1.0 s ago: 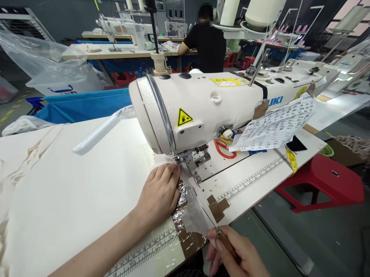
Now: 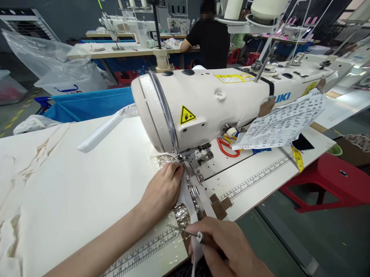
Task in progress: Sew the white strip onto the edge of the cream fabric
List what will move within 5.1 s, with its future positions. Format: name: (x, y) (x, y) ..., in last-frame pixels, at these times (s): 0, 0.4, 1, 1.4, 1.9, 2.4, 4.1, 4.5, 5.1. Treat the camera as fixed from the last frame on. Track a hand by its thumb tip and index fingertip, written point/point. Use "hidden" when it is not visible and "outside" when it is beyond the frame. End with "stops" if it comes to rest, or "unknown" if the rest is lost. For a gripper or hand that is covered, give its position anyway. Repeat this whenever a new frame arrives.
wooden-handled awl: (201, 237) (190, 245) (195, 181) (193, 178) (192, 176) (192, 177) hidden (228, 226) (217, 210)
cream fabric piece: (189, 206) (182, 202) (184, 186) (182, 182) (185, 181) (184, 182) (202, 225) (207, 226) (202, 225)
left hand: (178, 177)/(184, 167) (179, 165)/(180, 167) (179, 166)/(179, 167) (179, 166)/(178, 168) (177, 167)/(178, 163) (176, 164)/(176, 166) (177, 180)/(185, 168) (178, 179)/(187, 168) (175, 176)/(187, 167)
right hand: (205, 239)/(188, 228) (200, 245)/(182, 238) (200, 189)/(194, 179) (199, 188)/(192, 180) (196, 187)/(192, 176) (196, 187)/(192, 176) unknown

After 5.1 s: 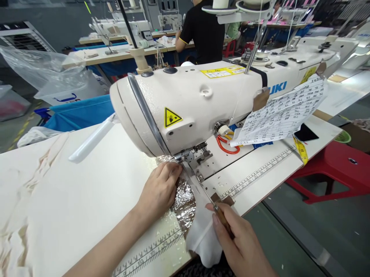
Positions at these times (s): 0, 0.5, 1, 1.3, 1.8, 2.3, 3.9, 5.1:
wooden-handled awl: (217, 210) (208, 196) (202, 191) (199, 191) (180, 231) (205, 198) (203, 186) (208, 184)
cream fabric piece: (202, 227) (195, 215) (192, 210) (189, 207) (179, 217) (186, 201) (184, 187) (185, 187)
white strip: (198, 188) (198, 188) (198, 188) (198, 188) (198, 188) hidden (204, 235) (200, 241)
left hand: (173, 178)/(185, 168) (173, 179)/(183, 168) (175, 180)/(182, 171) (175, 180)/(181, 167) (178, 170)/(178, 173) (178, 168)/(179, 168) (204, 242)/(206, 238) (198, 242)/(194, 246)
right hand: (215, 219)/(206, 212) (207, 204)/(197, 196) (202, 197)/(193, 192) (202, 198)/(192, 195) (192, 238)/(182, 249) (209, 208)/(199, 195) (204, 194)/(199, 189) (212, 191)/(203, 187)

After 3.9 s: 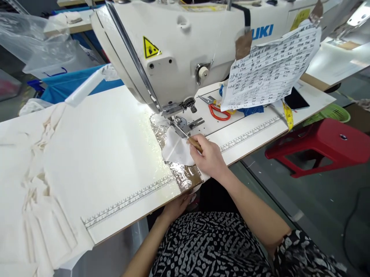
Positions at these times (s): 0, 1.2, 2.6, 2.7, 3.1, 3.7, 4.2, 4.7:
wooden-handled awl: (191, 141) (195, 137) hidden hidden hidden hidden (248, 191) (215, 161)
cream fabric piece: (176, 146) (176, 146) (177, 146) (177, 146) (177, 146) (177, 146) (177, 148) (187, 159)
white strip: (195, 189) (192, 195) (190, 205) (189, 202) (201, 207) (224, 217) (202, 168) (202, 168)
left hand: (194, 193)/(197, 191) (190, 196)/(188, 200) (194, 206)/(191, 217) (190, 206)/(186, 216) unknown
right hand: (191, 146)/(188, 144) (198, 144)/(190, 140) (191, 194)/(188, 195) (192, 194)/(191, 192) unknown

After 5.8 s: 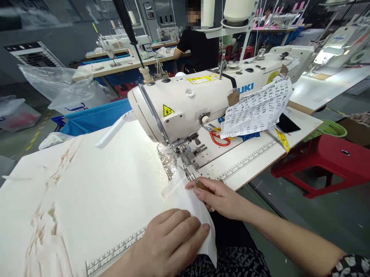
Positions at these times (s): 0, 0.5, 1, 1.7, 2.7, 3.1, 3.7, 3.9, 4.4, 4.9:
wooden-handled awl: (198, 184) (184, 187) (152, 185) (192, 161) (190, 162) (190, 162) (198, 187) (207, 203) (207, 198) (204, 193)
cream fabric piece: (188, 204) (178, 181) (169, 173) (174, 179) (173, 181) (173, 181) (183, 193) (188, 201) (195, 199) (196, 195)
left hand: (197, 237)/(209, 227) (171, 170)/(175, 164) (178, 159)/(179, 158) (173, 157)/(176, 158) (173, 158)/(175, 156) (174, 156)/(174, 157) (174, 163)/(182, 158) (176, 166)/(183, 159) (179, 173)/(183, 160) (181, 174)/(183, 159)
right hand: (193, 190)/(186, 191) (184, 191)/(174, 190) (156, 192)/(146, 183) (196, 170)/(190, 166) (193, 171)/(188, 165) (192, 172)/(188, 168) (204, 191)/(196, 185) (218, 207)/(205, 204) (215, 201)/(202, 193) (212, 197)/(200, 190)

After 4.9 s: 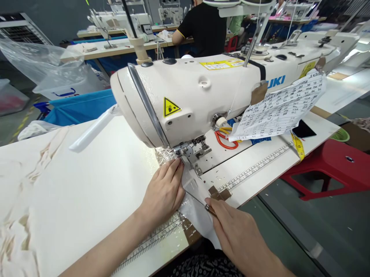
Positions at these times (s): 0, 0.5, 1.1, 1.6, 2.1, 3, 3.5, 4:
wooden-handled awl: (208, 208) (203, 201) (195, 190) (195, 190) (211, 193) (220, 192) (219, 192) (181, 182)
cream fabric piece: (197, 204) (195, 196) (188, 186) (182, 189) (184, 178) (164, 158) (157, 150) (154, 146)
white strip: (206, 194) (206, 194) (206, 194) (206, 194) (206, 194) (206, 194) (206, 194) (184, 173)
left hand: (182, 182)/(185, 164) (185, 187)/(186, 167) (181, 180)/(183, 163) (174, 174)/(178, 163) (183, 181)/(185, 166) (184, 186)/(186, 168) (184, 184)/(184, 166) (178, 176)/(180, 162)
right hand: (218, 213)/(204, 202) (212, 206)/(200, 196) (203, 195)/(192, 189) (197, 196)/(188, 187) (213, 200)/(204, 196) (218, 197)/(209, 193) (216, 197)/(211, 182) (184, 191)/(179, 184)

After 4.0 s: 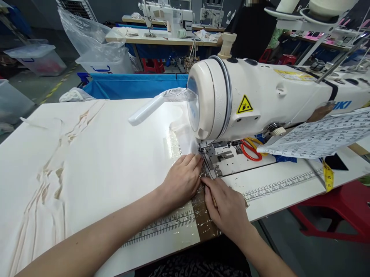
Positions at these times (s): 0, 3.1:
wooden-handled awl: (205, 178) (203, 188)
cream fabric piece: (185, 137) (178, 124)
white strip: (208, 171) (207, 179)
left hand: (201, 171)/(204, 159) outside
right hand: (208, 188)/(201, 180) (194, 202)/(192, 190)

